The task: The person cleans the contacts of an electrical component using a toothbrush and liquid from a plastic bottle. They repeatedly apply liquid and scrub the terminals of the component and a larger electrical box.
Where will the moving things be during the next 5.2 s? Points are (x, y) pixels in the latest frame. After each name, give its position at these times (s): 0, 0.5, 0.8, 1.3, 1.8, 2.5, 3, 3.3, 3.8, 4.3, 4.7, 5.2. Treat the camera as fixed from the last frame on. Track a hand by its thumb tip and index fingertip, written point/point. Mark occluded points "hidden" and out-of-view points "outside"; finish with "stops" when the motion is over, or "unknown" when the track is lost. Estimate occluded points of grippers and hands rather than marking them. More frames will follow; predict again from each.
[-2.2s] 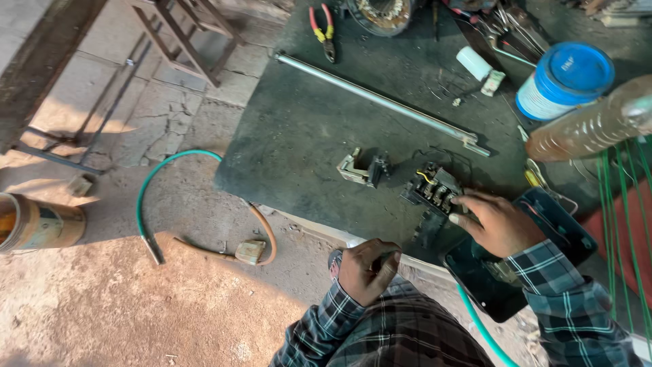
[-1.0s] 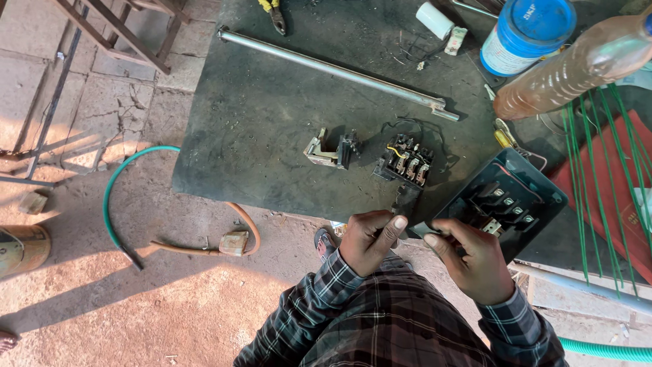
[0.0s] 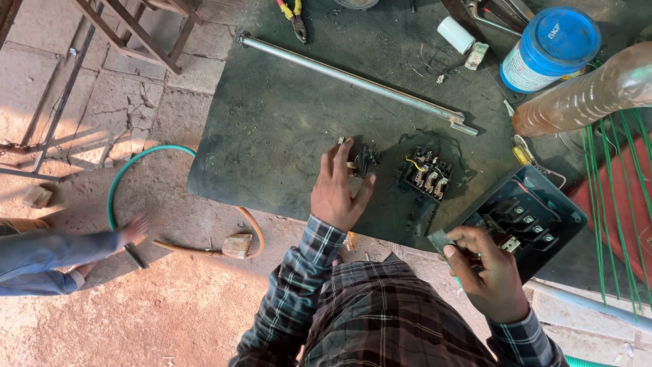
small black contact carrier with metal bracket: (361, 163) (357, 157) (362, 178) (437, 235) (454, 262) (446, 265) (441, 275) (439, 272) (445, 276) (438, 275) (444, 274) (454, 285)
small dark piece of sandpaper: (440, 242) (452, 245) (473, 237) (514, 244) (486, 244) (475, 250) (456, 257) (452, 255) (457, 260) hidden hidden hidden
left hand: (373, 174)/(345, 134) (359, 162)/(347, 146) (366, 180)/(354, 164) (438, 238)/(448, 211) (458, 272)/(474, 233) (454, 272)/(463, 242) (455, 285)/(465, 255) (449, 278)/(456, 259) (442, 285)/(460, 257) (453, 284)/(461, 276) (441, 276)/(464, 272) (452, 291)/(462, 278)
right hand: (448, 251)/(453, 237) (459, 256)/(458, 229) (479, 248)/(478, 240) (498, 263)/(522, 250) (474, 267)/(497, 247) (471, 264)/(485, 251) (447, 271)/(460, 265) (457, 264)/(460, 249) (455, 271)/(461, 260) (445, 271)/(443, 260) (451, 270)/(450, 261) (451, 275)/(454, 264)

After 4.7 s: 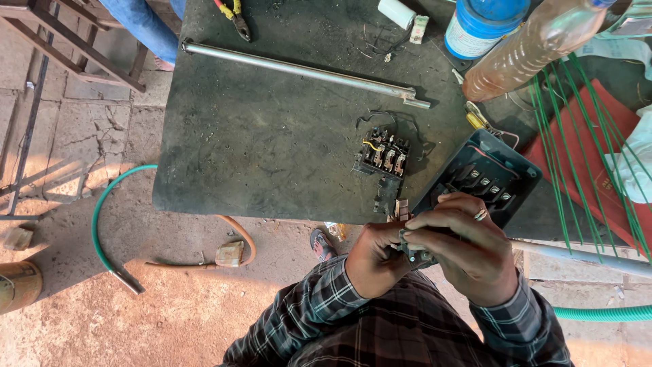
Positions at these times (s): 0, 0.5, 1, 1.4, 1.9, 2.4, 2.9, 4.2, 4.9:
small black contact carrier with metal bracket: (412, 248) (420, 255) (425, 259) (420, 257) (427, 260) (424, 256) (423, 263) (424, 265) (426, 272)
small dark piece of sandpaper: hidden hidden hidden hidden hidden (452, 245) hidden (452, 253) (431, 260)
left hand: (418, 251)/(437, 243) (430, 264)/(437, 250) (447, 266)/(447, 257) (435, 263)/(444, 256) (432, 274)/(450, 249) (433, 271)/(449, 238) (437, 278)/(445, 263) (435, 279)/(450, 250) (438, 284)/(441, 269)
right hand: (423, 243)/(420, 234) (423, 248)/(423, 236) (429, 257)/(426, 244) (423, 256)/(423, 245) (447, 243)/(447, 235) (460, 256)/(461, 243) (444, 259)/(443, 251) (459, 265)/(460, 254) (433, 266)/(434, 258)

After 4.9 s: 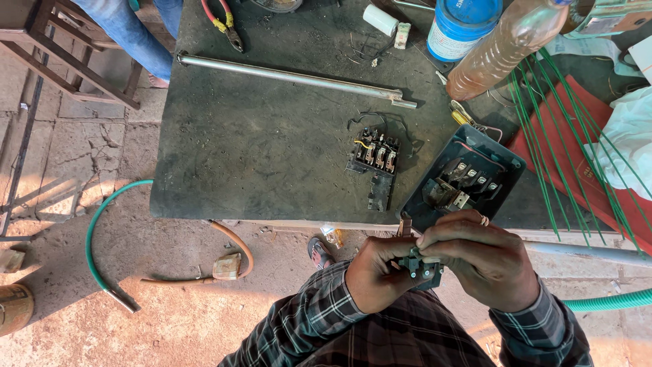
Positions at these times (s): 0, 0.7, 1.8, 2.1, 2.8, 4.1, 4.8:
small black contact carrier with metal bracket: (418, 266) (412, 259) (424, 251) (421, 248) (422, 250) (417, 242) (414, 247)
small dark piece of sandpaper: (421, 253) hidden (455, 230) (463, 235) (459, 231) hidden hidden
left hand: (430, 277)/(432, 262) (428, 272)/(431, 256) (430, 266)/(445, 235) (425, 263)/(442, 230) (422, 265)/(441, 234) (426, 259)/(439, 222) (426, 256)/(435, 223)
right hand: (424, 259)/(424, 250) (426, 253)/(426, 243) (460, 236)/(463, 224) (475, 240)/(475, 232) (465, 241)/(464, 232) (432, 266)/(430, 256) (443, 259)/(440, 248)

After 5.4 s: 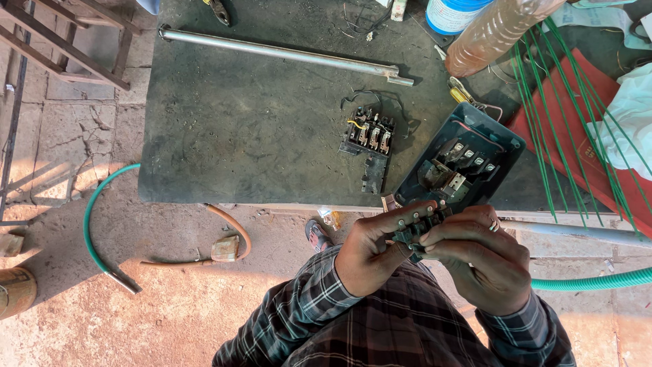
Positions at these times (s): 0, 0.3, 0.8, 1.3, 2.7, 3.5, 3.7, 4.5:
left hand: (418, 248)/(432, 206) (416, 248)/(433, 206) (418, 248)/(436, 207) (425, 248)/(437, 204) (425, 247)/(431, 210) (425, 248)/(426, 214) (421, 251)/(429, 215) (425, 256)/(426, 220)
right hand: (424, 257)/(432, 247) (425, 252)/(459, 246) (424, 253)/(472, 260) (431, 248)/(478, 257) (462, 238)/(517, 239) (435, 243)/(452, 254) (433, 249)/(469, 251) (430, 253)/(452, 260)

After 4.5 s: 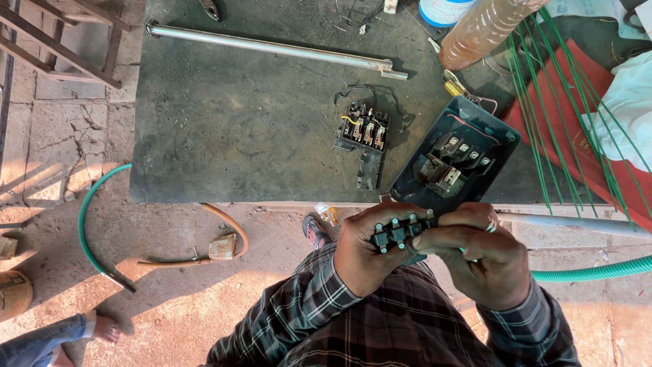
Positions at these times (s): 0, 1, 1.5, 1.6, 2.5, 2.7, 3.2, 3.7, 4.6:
small black contact carrier with metal bracket: (401, 233) (302, 174) (275, 139) (277, 138) (309, 117) stops
small dark piece of sandpaper: hidden (503, 237) (494, 244) (503, 248) (553, 210) (536, 195) (510, 197) (535, 165) (496, 126)
dark teal electrical box with terminals: (454, 161) (454, 161) (454, 161) (454, 161) (459, 161) (446, 177) (423, 181) (428, 183) (438, 180)
left hand: (421, 251)/(422, 214) (325, 185)/(320, 164) (295, 159)/(295, 142) (302, 166)/(296, 133) (452, 230)/(462, 209) (411, 214)/(392, 212) (400, 224)/(386, 220) (395, 222)/(388, 237) (376, 189)/(371, 183)
right hand: (426, 248)/(448, 254) (514, 240)/(557, 228) (502, 253)/(548, 253) (508, 255)/(548, 257) (563, 213)/(552, 203) (533, 205)/(525, 183) (506, 211)/(510, 193) (515, 184)/(534, 153) (475, 139)/(475, 128)

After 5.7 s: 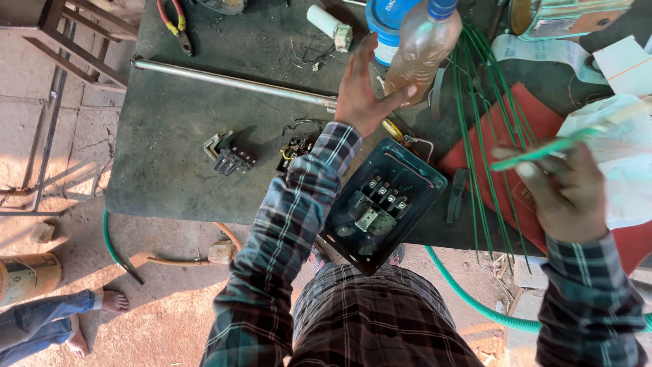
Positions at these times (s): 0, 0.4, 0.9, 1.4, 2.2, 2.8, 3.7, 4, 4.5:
dark teal electrical box with terminals: (382, 207) (382, 207) (382, 207) (382, 207) (382, 207) (382, 207) (382, 207) (390, 210) (365, 219)
clear plastic bottle with blue cap: (421, 53) (437, 34) (360, 91) (314, 86) (315, 83) (319, 79) (370, 114) stops
green and white toothbrush: (560, 145) (599, 207) (453, 212) (405, 222) (402, 224) (407, 227) (468, 236) (471, 230) (491, 228)
left hand: (416, 89)/(374, 28) (444, 71)/(423, 17) (356, 110)/(394, 72) (332, 105)/(360, 94) (350, 107)/(368, 102) (338, 99)/(365, 90) (355, 170)/(315, 111) (337, 256)/(339, 257) (312, 239)/(309, 216)
right hand: (524, 169)/(534, 154) (579, 256)/(557, 250) (466, 251)/(447, 220) (421, 260)/(399, 228) (416, 255)/(394, 224) (420, 262)/(398, 226) (479, 278)/(459, 241) (486, 265)/(462, 231) (509, 267)/(484, 234)

